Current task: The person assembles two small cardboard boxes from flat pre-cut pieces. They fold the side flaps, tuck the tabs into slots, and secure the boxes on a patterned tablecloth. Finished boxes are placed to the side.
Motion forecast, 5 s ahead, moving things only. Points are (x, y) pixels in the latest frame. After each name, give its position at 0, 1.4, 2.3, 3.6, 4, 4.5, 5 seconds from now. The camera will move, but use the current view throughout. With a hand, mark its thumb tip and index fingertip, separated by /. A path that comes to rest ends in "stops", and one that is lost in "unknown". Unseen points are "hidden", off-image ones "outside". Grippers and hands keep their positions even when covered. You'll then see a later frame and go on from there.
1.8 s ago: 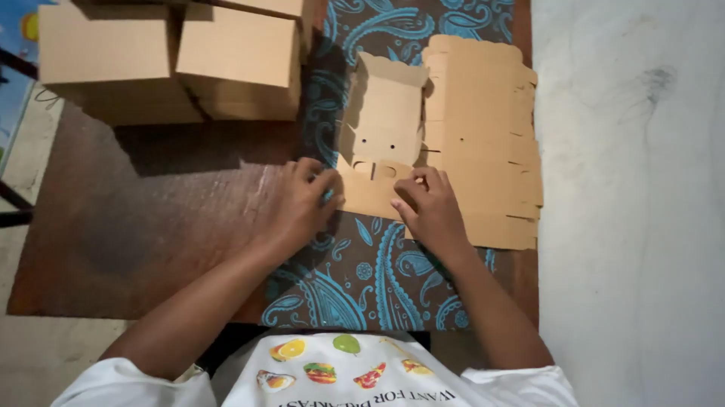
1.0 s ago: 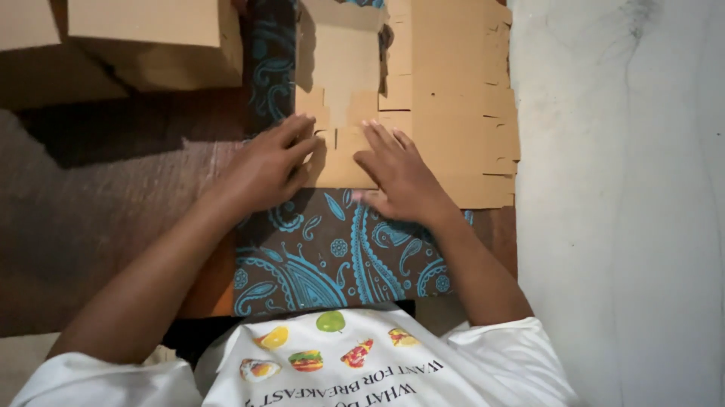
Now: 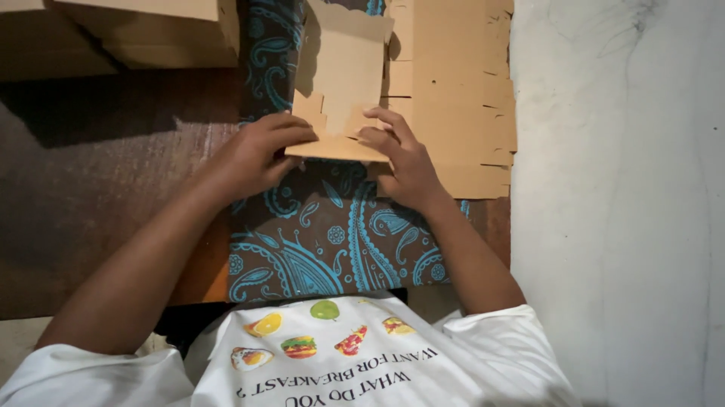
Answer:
small brown folding cardboard box: (340, 96) (333, 83) (337, 88) (327, 96) (329, 102) (337, 105) (332, 110)
left hand: (298, 160)/(315, 138) (302, 107)/(293, 78) (320, 78)/(314, 47) (331, 92)/(315, 74) (323, 93)/(319, 52) (325, 93)/(327, 53) (335, 119)/(326, 91)
right hand: (365, 155)/(356, 134) (366, 109)/(374, 71) (380, 56)/(364, 53) (329, 89)/(332, 48) (324, 115)/(328, 63) (345, 80)/(346, 79) (344, 77)/(342, 69)

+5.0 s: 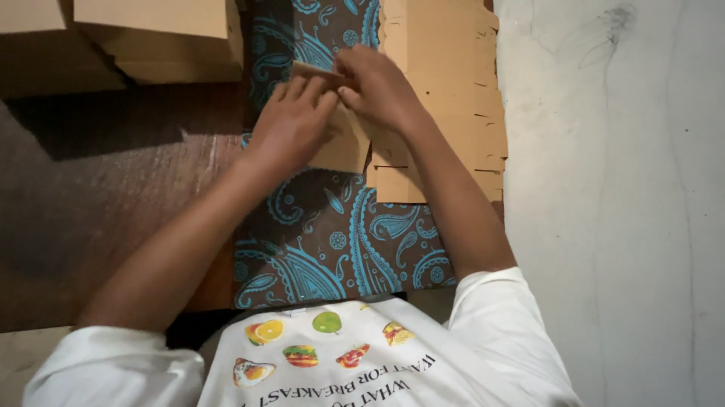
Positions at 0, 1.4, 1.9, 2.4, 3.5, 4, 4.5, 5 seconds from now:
small brown folding cardboard box: (334, 119) (323, 183) (322, 185) (321, 179) (322, 182) (321, 176) (331, 162) (328, 153)
left hand: (337, 127)/(329, 101) (318, 191)/(315, 192) (314, 202)/(306, 197) (319, 211)/(309, 194) (302, 169)/(288, 173) (307, 172)/(308, 125) (287, 133)/(277, 88) (308, 167)/(311, 149)
right hand: (345, 88)/(343, 80) (313, 171)/(302, 155) (316, 190)/(285, 140) (329, 194)/(331, 137) (350, 202)/(338, 160) (358, 164)/(363, 139) (375, 159)/(393, 118) (363, 175)/(360, 162)

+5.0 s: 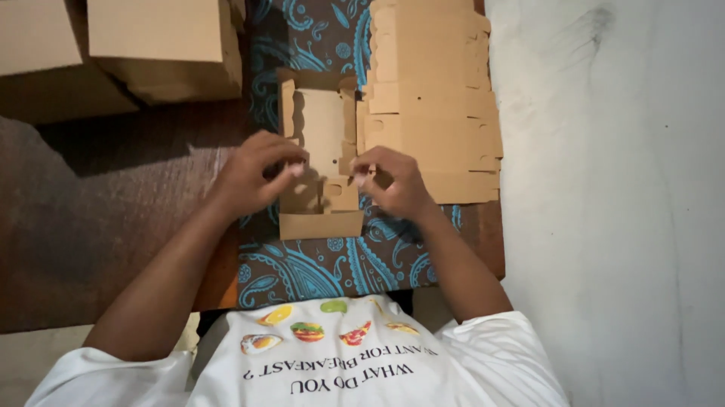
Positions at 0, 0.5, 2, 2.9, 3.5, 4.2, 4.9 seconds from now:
left hand: (302, 172)/(305, 155) (297, 273)/(293, 255) (348, 91)/(352, 86) (352, 95)/(355, 92) (349, 101)/(362, 93) (347, 97)/(358, 86) (275, 92)/(274, 95)
right hand: (353, 178)/(350, 166) (367, 256)/(351, 239) (358, 84)/(360, 84) (370, 89)/(378, 76) (366, 88)/(377, 76) (351, 91)/(354, 87) (355, 91)/(350, 83)

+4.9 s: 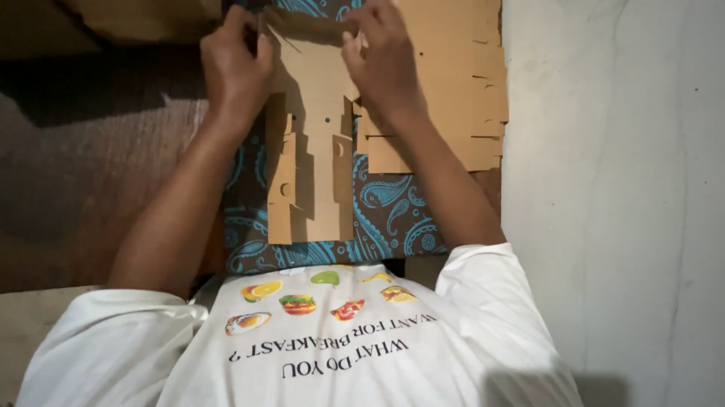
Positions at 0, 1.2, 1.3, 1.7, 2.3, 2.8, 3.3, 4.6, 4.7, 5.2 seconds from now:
left hand: (260, 32)/(259, 36) (252, 28)/(257, 30) (255, 27)/(260, 27) (264, 30)/(264, 30) (267, 29)/(266, 26) (278, 39)/(260, 1) (330, 106)/(314, 117) (352, 147)/(354, 138) (354, 146)/(354, 137) (360, 169)/(365, 145)
right hand: (352, 35)/(347, 24) (272, 31)/(269, 27) (272, 32)/(270, 21) (270, 38)/(271, 19) (274, 35)/(272, 22) (335, 25)/(329, 15) (314, 182)/(345, 155) (360, 136)/(369, 115) (361, 132)/(369, 113) (362, 129)/(367, 120)

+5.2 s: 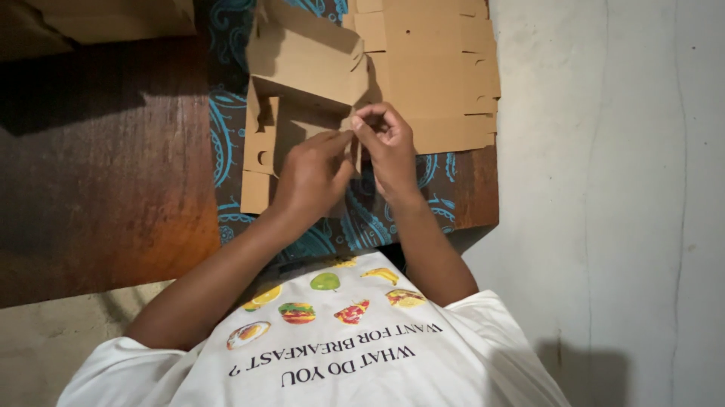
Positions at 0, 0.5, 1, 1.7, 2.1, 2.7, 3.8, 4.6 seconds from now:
small brown folding cardboard box: (304, 107) (305, 124) (295, 118) (306, 125) (309, 118) (317, 66) stops
left hand: (354, 160)/(357, 135) (255, 125)/(225, 117) (237, 115)/(226, 106) (256, 111)/(243, 119) (247, 133)/(248, 141) (219, 72)/(225, 80) (264, 76)/(267, 72) (271, 80)/(270, 74)
right hand: (353, 118)/(357, 109) (356, 120)/(353, 99) (284, 168)/(267, 147) (280, 152)/(276, 141) (258, 138)/(255, 121) (265, 87)/(254, 68) (281, 69)/(274, 59) (275, 79)/(277, 67)

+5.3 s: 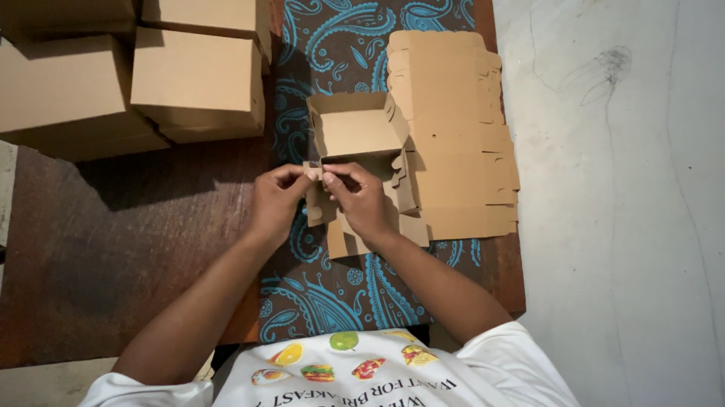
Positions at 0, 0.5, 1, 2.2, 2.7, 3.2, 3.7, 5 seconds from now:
small brown folding cardboard box: (362, 167) (362, 167) (360, 162) (344, 143) (342, 142) stops
left hand: (317, 174)/(319, 172) (311, 168)/(310, 166) (313, 167)/(319, 174) (390, 231)/(386, 229) (390, 198)/(383, 192) (390, 200)/(386, 186) (390, 197)/(390, 184) (300, 171)/(295, 173)
right hand: (327, 174)/(326, 166) (327, 175)/(326, 163) (321, 176)/(324, 162) (392, 176)/(391, 163) (388, 184)/(394, 161) (391, 183)/(396, 167) (389, 188)/(396, 171) (306, 213)/(304, 188)

